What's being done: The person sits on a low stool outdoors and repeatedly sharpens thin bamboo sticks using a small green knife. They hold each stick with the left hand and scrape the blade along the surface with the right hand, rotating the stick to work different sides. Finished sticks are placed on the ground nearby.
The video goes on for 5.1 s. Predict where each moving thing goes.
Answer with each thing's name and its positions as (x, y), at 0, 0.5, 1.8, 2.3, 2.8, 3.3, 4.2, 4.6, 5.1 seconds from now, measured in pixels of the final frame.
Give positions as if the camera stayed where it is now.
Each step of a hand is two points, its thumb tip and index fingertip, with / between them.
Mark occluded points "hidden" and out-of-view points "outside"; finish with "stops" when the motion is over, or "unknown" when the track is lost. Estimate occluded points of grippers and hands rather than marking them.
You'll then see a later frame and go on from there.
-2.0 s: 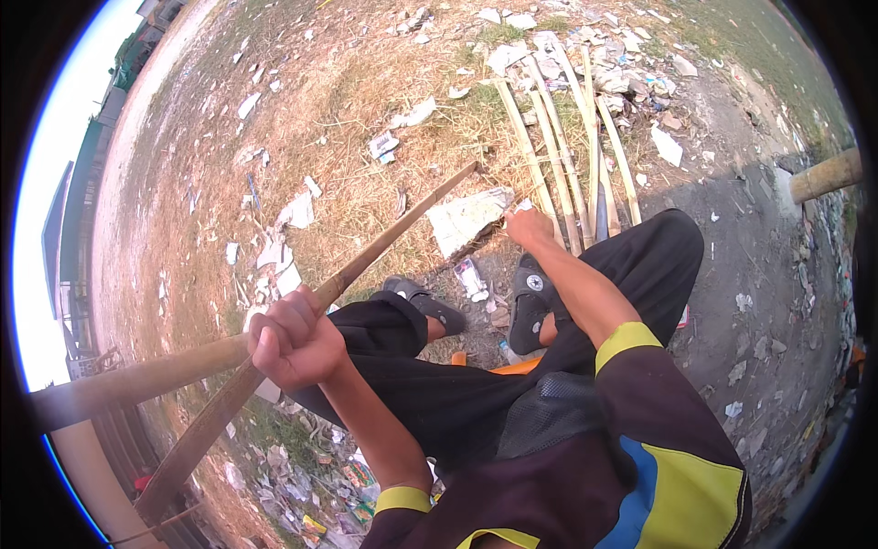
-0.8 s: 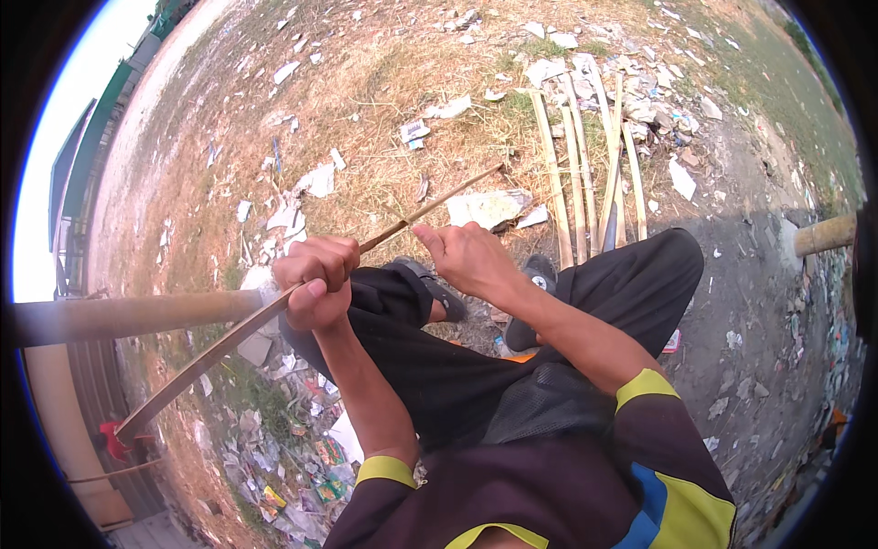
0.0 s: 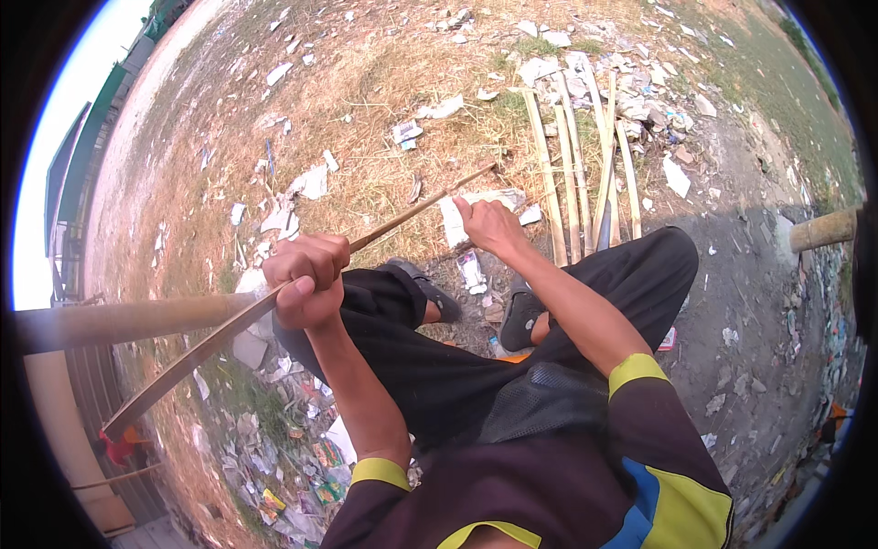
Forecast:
green utility knife: (451, 196) (460, 190) (449, 229) (412, 229) (419, 223) (436, 206) (510, 181) (387, 227) (393, 233)
left hand: (307, 283)/(300, 286) (282, 264)/(285, 278) (315, 273)/(313, 286) (332, 290)/(318, 287) (331, 296)/(318, 292) (342, 294)/(326, 294) (287, 260)/(291, 275) (291, 257)/(294, 277) (312, 275)/(307, 279)
right hand: (454, 197)/(475, 228) (467, 194)/(484, 213) (455, 229)/(475, 254) (421, 225)/(443, 267) (426, 230)/(448, 258) (445, 212)/(466, 245) (496, 183)/(516, 197) (394, 223)/(425, 266) (403, 233)/(426, 259)

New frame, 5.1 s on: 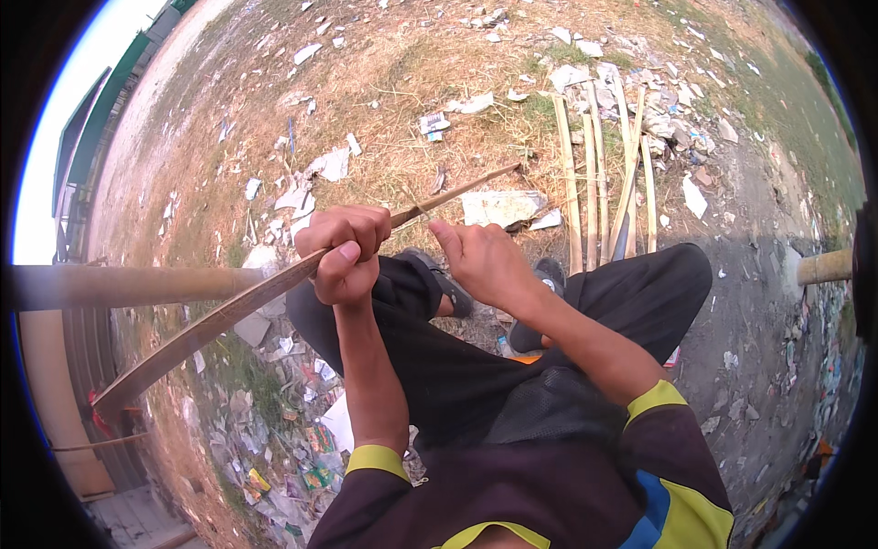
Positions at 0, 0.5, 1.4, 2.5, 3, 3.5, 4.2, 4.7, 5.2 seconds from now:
long split bamboo strip: (398, 220) (398, 219) (409, 215) (409, 221) (402, 239) (432, 226) (419, 220) (428, 222) (425, 224)
green utility knife: (428, 222) (442, 210) (529, 226) (426, 217) hidden hidden (436, 228) (438, 230) (453, 224)
left hand: (351, 253)/(341, 257) (343, 250)/(335, 257) (352, 249)/(341, 257) (367, 259)/(352, 266) (356, 272)/(343, 279) (394, 272)/(373, 276) (372, 261)/(354, 264) (386, 267)/(362, 267) (381, 263)/(359, 263)
right hand: (440, 223)/(458, 253) (451, 213)/(474, 249) (535, 227)/(545, 239) (436, 209)/(467, 268) (436, 250)/(449, 276) (521, 228)/(529, 259) (450, 232)/(464, 260) (449, 234)/(463, 263) (488, 220)/(495, 257)

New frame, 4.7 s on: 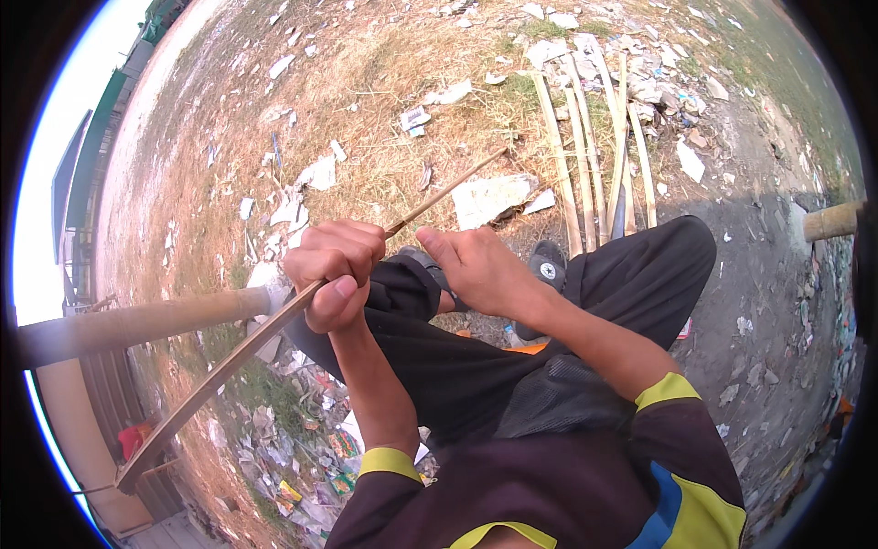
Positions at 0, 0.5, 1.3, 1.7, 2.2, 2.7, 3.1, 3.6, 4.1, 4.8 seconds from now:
long split bamboo strip: (391, 231) (390, 232) (396, 232) (386, 232) (364, 229) (344, 199) (378, 206) (381, 214) (389, 221) (366, 225)
green utility knife: (414, 232) (431, 222) (452, 209) (453, 203) (518, 176) (457, 184) (438, 213) (425, 226) (441, 216) (420, 212)
left hand: (351, 285)/(334, 285) (348, 280)/(332, 281) (355, 296)/(336, 292) (341, 290)/(327, 293) (298, 255)/(304, 276) (226, 273)/(260, 220) (295, 250)/(304, 228) (255, 235)/(298, 259) (274, 266)/(308, 299) (248, 250)/(274, 287)
right hand: (423, 235)/(446, 261) (468, 212)/(483, 247) (460, 210)/(482, 241) (465, 201)/(484, 231) (507, 182)/(533, 185) (455, 192)/(473, 201) (445, 223)/(445, 228) (431, 234)/(445, 247) (445, 222)/(462, 230) (420, 222)/(439, 222)

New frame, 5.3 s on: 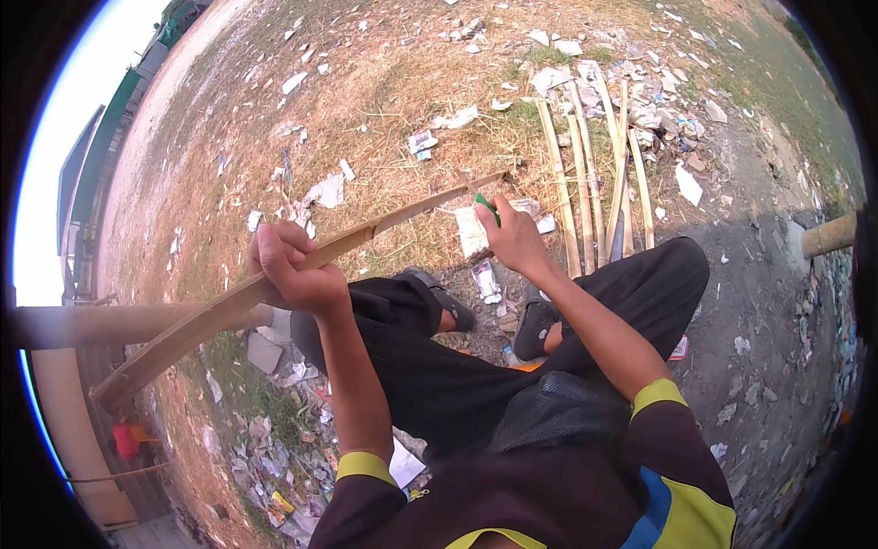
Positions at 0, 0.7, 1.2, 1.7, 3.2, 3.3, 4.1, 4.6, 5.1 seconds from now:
long split bamboo strip: (370, 229) (398, 235) (387, 235) (399, 238) (388, 229) (393, 237) (387, 241) (388, 241) (367, 225)
green utility knife: (484, 203) (426, 234) (429, 221) (481, 207) (438, 207) (437, 213) (453, 207) (481, 197) (488, 190)
left hand: (261, 233)/(285, 267) (286, 247)/(311, 290) (277, 255)/(301, 294) (290, 253)/(314, 291) (275, 243)/(298, 275) (277, 246)/(299, 279) (277, 249)/(299, 282) (277, 259)/(301, 289) (263, 209)/(289, 239)
right hand: (482, 205)/(492, 215) (442, 230)/(453, 253) (445, 228)/(459, 258) (486, 203)/(500, 236) (437, 224)/(458, 250) (441, 222)/(461, 249) (460, 199)/(482, 228) (484, 203)/(502, 214) (479, 193)/(502, 190)

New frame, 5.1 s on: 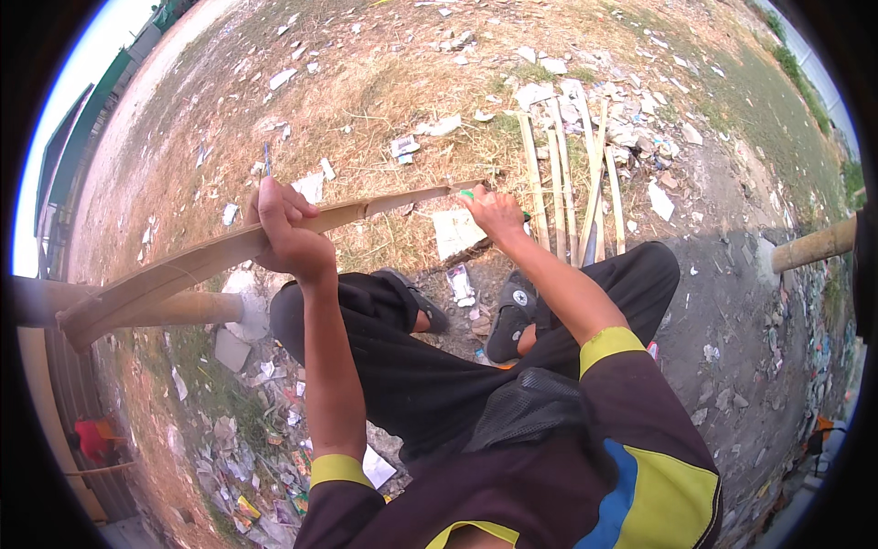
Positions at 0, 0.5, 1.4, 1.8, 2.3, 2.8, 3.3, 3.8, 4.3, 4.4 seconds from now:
long split bamboo strip: (364, 209) (368, 181) (368, 192) (355, 196) (362, 199) (360, 204) (365, 196) (370, 191) (362, 175) (360, 179)
green utility knife: (468, 195) (471, 183) (478, 159) (457, 190) (491, 217) (528, 246) stops
machete with wooden handle: (590, 246) (590, 246) (590, 246) (590, 246) (590, 246) (590, 240) (597, 246) (595, 232) (489, 194) (459, 193)
left hand: (263, 183)/(286, 215) (265, 147)/(285, 182) (271, 166)/(289, 203) (258, 187)/(270, 223) (261, 184)/(274, 220) (243, 199)/(255, 238) (246, 187)/(261, 225) (262, 181)/(277, 218) (228, 196)/(287, 201) (224, 202)/(283, 208)
right hand: (460, 197)/(482, 195) (480, 142)/(487, 164) (481, 158)/(492, 177) (451, 195)/(471, 198) (504, 174)/(514, 185) (583, 260)/(590, 265) (600, 267)/(610, 259) (584, 266)/(587, 271) (510, 234)/(519, 223) (493, 250)/(504, 245)

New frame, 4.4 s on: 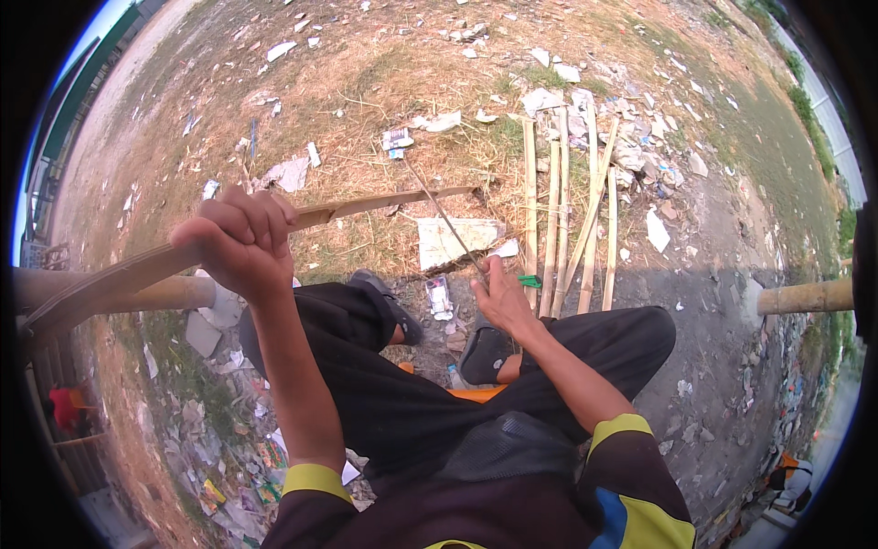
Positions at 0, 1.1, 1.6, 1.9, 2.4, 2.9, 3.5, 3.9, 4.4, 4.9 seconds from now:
long split bamboo strip: (332, 211) (337, 211) (337, 205) (330, 205) (323, 204) (335, 211) (338, 210) (374, 229) (359, 267) (362, 269)
green utility knife: (528, 281) (528, 281) (528, 281) (528, 281) (528, 281) (528, 281) (512, 245) (453, 258) (410, 265) (407, 276)
machete with wooden handle: (449, 224) (531, 220) (474, 209) (497, 191) (508, 201) (560, 228) stops
left hand: (170, 242)/(241, 240) (170, 238)/(239, 246) (150, 235)/(224, 244) (139, 247)/(210, 251) (138, 247)/(210, 250) (163, 223)/(226, 247) (174, 236)/(241, 253) (213, 269)/(294, 283) (236, 367)/(297, 338) (241, 384)/(295, 348)
right hand: (478, 274)/(490, 269) (532, 235)/(541, 255) (488, 223)/(503, 242) (501, 215)/(513, 229) (514, 226)/(527, 241) (557, 260)/(564, 254) (519, 264)/(519, 258) (464, 274)/(444, 291) (416, 286)/(426, 289) (415, 290)/(431, 287)

